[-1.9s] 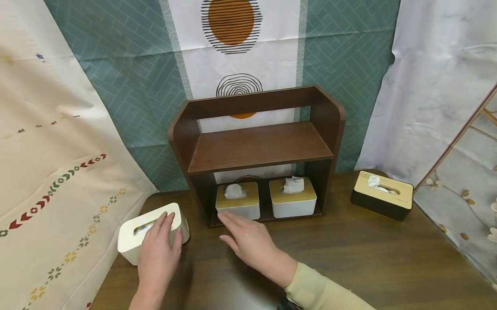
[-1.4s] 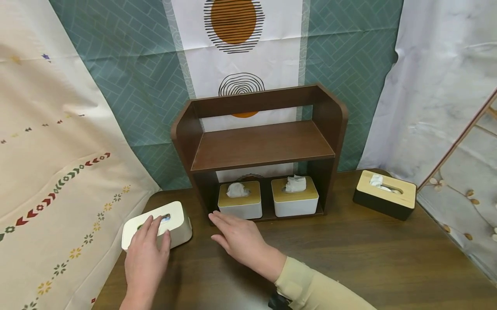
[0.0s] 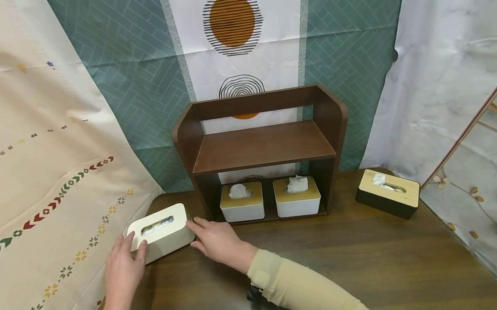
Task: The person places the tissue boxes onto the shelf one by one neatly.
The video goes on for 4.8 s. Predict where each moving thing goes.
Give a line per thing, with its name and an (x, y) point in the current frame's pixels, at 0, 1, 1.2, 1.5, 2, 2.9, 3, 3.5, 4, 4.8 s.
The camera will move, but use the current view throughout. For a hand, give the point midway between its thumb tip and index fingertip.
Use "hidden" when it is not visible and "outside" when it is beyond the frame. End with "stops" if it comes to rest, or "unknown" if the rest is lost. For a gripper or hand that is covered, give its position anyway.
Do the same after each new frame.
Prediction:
cream white tissue box: (160, 233) (159, 233) (159, 234) (159, 233) (161, 236) (164, 243) (166, 245) (168, 247) (175, 250) (193, 249)
left hand: (135, 237) (132, 242) (131, 242) (130, 243) (132, 246) (135, 251) (135, 252) (138, 255) (145, 258) (166, 256)
right hand: (186, 235) (180, 237) (180, 237) (180, 238) (182, 242) (186, 250) (187, 251) (190, 256) (197, 260) (216, 261)

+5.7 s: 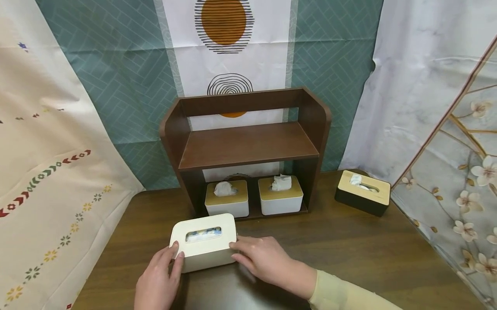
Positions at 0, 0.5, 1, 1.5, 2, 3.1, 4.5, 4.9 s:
cream white tissue box: (204, 243) (206, 242) (206, 242) (208, 242) (214, 240) (229, 201) (221, 145) (218, 142)
left hand: (177, 249) (181, 250) (182, 252) (184, 252) (189, 251) (196, 218) (191, 151) (189, 144)
right hand: (229, 252) (228, 249) (227, 248) (228, 247) (235, 244) (257, 210) (246, 147) (241, 141)

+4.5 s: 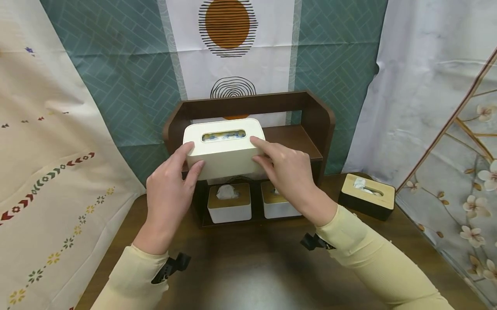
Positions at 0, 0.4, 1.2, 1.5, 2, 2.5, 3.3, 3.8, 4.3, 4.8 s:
left hand: (195, 154) (192, 147) (193, 152) (192, 160) (191, 159) (190, 160) (190, 161) (192, 167) (206, 181) (233, 193)
right hand: (249, 150) (244, 144) (249, 143) (250, 153) (249, 155) (248, 155) (248, 154) (257, 160) (267, 173) (279, 193)

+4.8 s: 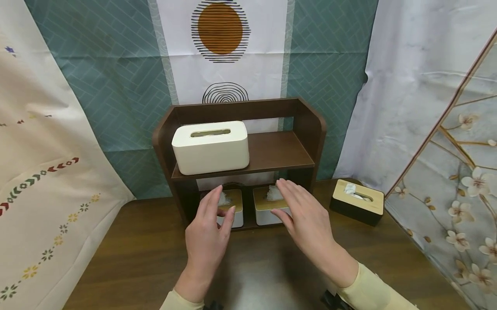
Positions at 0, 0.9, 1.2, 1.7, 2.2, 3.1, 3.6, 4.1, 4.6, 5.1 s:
left hand: (225, 199) (265, 212) (279, 216) (301, 221) (321, 223) (347, 220) (350, 214) (348, 208) (344, 205) (343, 208)
right hand: (271, 199) (303, 214) (314, 215) (336, 218) (354, 220) (373, 224) (377, 221) (375, 219) (371, 218) (370, 218)

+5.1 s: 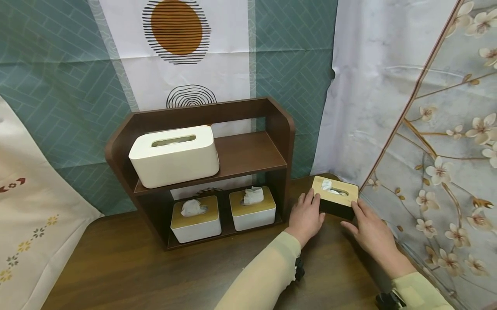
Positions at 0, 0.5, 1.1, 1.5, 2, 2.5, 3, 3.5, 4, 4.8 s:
black tissue box with wooden lid: (335, 197) (334, 197) (333, 199) (332, 203) (330, 208) (330, 212) (329, 217) (328, 222) stops
left hand: (320, 205) (318, 208) (317, 210) (317, 215) (315, 221) (314, 227) (312, 233) (310, 238) (313, 230) (312, 230)
right hand: (346, 213) (344, 214) (343, 217) (343, 222) (343, 228) (343, 234) (343, 240) (341, 243) (345, 235) (347, 235)

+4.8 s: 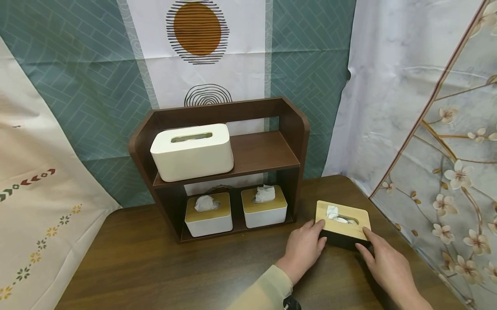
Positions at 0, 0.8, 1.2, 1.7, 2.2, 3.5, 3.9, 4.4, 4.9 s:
black tissue box with wooden lid: (342, 225) (345, 227) (342, 226) (332, 220) (313, 208) (272, 160) (268, 157) (268, 156) (268, 152)
left hand: (323, 231) (322, 232) (318, 232) (307, 230) (288, 220) (246, 175) (242, 169) (244, 166) (244, 163)
right hand: (360, 237) (365, 239) (365, 238) (355, 231) (340, 220) (297, 167) (291, 161) (289, 159) (289, 155)

